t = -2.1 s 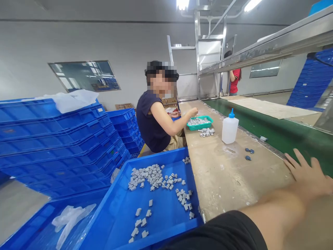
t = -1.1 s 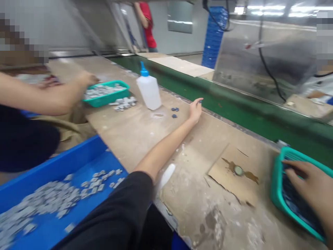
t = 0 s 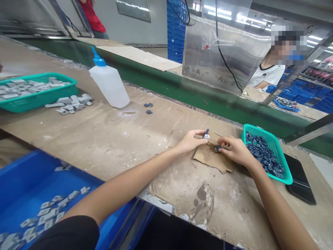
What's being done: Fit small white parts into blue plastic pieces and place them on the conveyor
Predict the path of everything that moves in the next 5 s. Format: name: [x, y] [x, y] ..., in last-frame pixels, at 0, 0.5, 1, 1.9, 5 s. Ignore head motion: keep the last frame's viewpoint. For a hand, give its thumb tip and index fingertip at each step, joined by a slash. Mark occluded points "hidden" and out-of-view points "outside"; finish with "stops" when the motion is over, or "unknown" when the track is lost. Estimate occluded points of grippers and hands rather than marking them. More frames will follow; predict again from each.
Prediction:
white part with blue tab: [207, 135] [213, 144] [209, 143] [219, 146] [277, 120]
small dark blue plastic piece: [217, 148] [220, 143] [215, 143] [223, 148] [244, 116]
left hand: [209, 141]/[210, 134] [214, 150]/[216, 142] [212, 150]/[212, 145] [221, 149]/[228, 140] unknown
right hand: [220, 148]/[219, 145] [224, 143]/[234, 135] [217, 146]/[226, 146] [228, 143]/[223, 131] unknown

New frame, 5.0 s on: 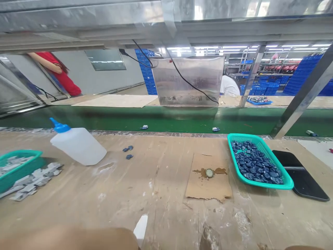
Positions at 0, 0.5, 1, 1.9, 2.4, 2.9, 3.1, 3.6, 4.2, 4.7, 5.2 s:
white part with blue tab: [145, 127] [145, 127] [155, 134] [183, 151] [183, 167] [186, 172] [191, 177] [193, 182] [182, 133] [186, 127] [186, 127]
small dark blue plastic piece: hidden hidden hidden [240, 146] [206, 171] [206, 176] [207, 170] [198, 178] [186, 133] [189, 127] [189, 127]

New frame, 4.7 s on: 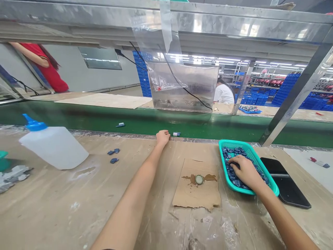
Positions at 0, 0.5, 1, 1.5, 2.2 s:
white part with blue tab: [121, 125] [121, 125] [142, 134] [169, 145] [172, 172]
small dark blue plastic piece: hidden hidden hidden [226, 157] [199, 179]
left hand: [167, 135]/[167, 131] [143, 132]/[137, 124] [136, 127]/[137, 126] [171, 143]/[172, 143] [182, 164]/[184, 164]
right hand: [233, 164]/[227, 163] [231, 160]/[230, 161] [230, 163]/[230, 162] [226, 159]/[222, 158] [203, 179]/[198, 181]

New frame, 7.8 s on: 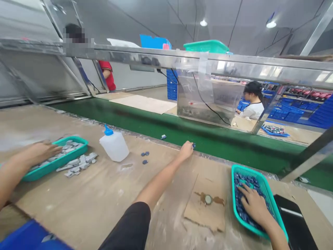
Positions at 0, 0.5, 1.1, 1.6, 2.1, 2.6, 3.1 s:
white part with blue tab: [193, 145] [203, 148] stops
small dark blue plastic piece: [194, 146] [206, 148] stops
white part with blue tab: [163, 137] [170, 137] [190, 171] [190, 168] [194, 174] [199, 187] [199, 188]
small dark blue plastic piece: hidden hidden [244, 186] [208, 195] [208, 193] [205, 186] [205, 188]
left hand: [191, 148]/[194, 144] [170, 140]/[172, 138] [192, 168]/[192, 167] [191, 172]/[191, 165] [196, 181]/[196, 173] [201, 192]/[202, 185] [200, 192]/[203, 184]
right hand: [242, 193]/[237, 185] [245, 200]/[238, 193] [246, 188]/[244, 184] [209, 194]/[208, 194] [210, 196]/[209, 192] [207, 186]/[216, 182] [209, 187]/[207, 183]

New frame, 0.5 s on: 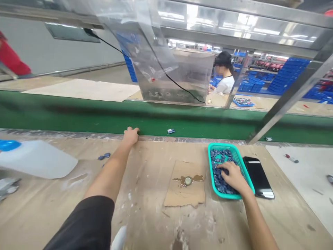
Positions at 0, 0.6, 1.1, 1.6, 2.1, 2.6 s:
white part with blue tab: [138, 131] [165, 165] [163, 162] [168, 168] [174, 181] [173, 182]
small dark blue plastic piece: hidden [220, 164] [187, 183] [187, 181] [181, 177] [181, 180]
left hand: [138, 135]/[140, 132] [165, 162]/[168, 160] [165, 166]/[166, 158] [173, 174]/[172, 165] [178, 184]/[179, 176] [177, 185]/[179, 176]
right hand: [222, 173]/[216, 169] [221, 165]/[220, 162] [188, 182]/[187, 182] [190, 183]/[188, 179] [183, 178]/[193, 169] [185, 178]/[183, 173]

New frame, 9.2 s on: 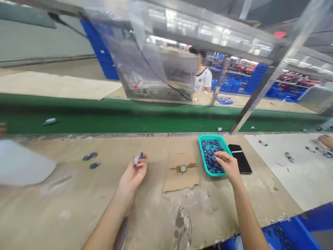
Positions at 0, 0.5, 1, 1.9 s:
white part with blue tab: [137, 159] [158, 164] [171, 175] [168, 178]
small dark blue plastic piece: [215, 156] [183, 170] [179, 169] [173, 174]
left hand: [136, 161]/[140, 156] [157, 162]/[158, 162] [174, 178]/[175, 170] [173, 178]/[172, 170]
right hand: [216, 158]/[215, 156] [186, 171]/[181, 169] [182, 169]/[187, 163] [176, 177]/[178, 179]

